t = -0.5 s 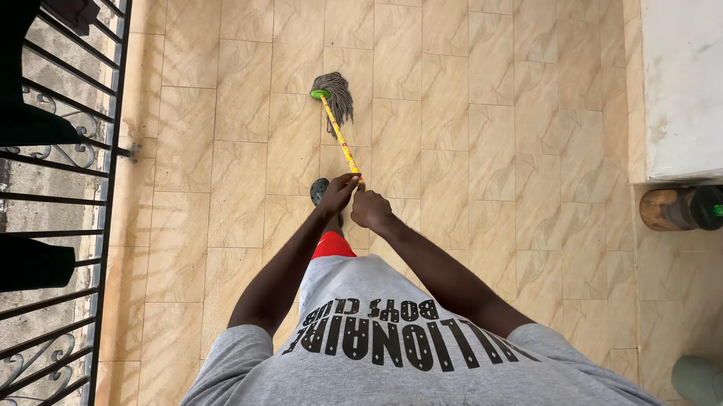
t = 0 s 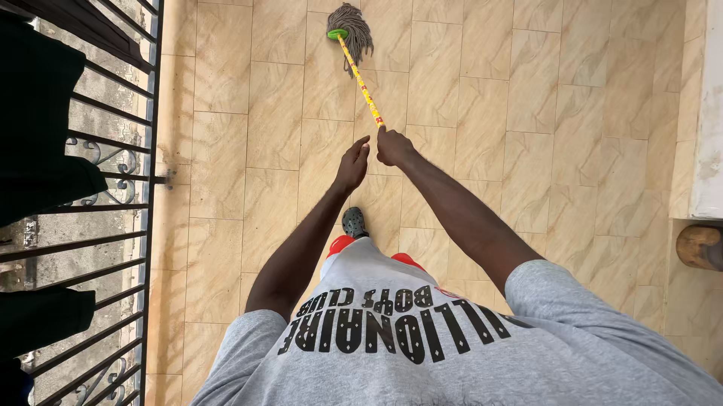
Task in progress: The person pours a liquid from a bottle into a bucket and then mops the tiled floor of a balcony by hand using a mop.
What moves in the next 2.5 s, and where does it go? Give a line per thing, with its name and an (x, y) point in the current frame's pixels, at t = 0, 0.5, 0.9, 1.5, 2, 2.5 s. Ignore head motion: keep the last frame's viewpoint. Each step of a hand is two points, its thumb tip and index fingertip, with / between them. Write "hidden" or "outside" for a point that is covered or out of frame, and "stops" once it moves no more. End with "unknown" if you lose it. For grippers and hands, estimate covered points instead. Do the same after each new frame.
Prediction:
yellow-handled string mop: (355, 71) (356, 83) (339, 12) outside outside outside
left hand: (367, 146)/(368, 137) (397, 159)/(402, 129) (383, 91)/(380, 73) outside outside outside
right hand: (382, 153)/(387, 128) (427, 173)/(415, 145) (388, 82)/(386, 62) outside outside outside

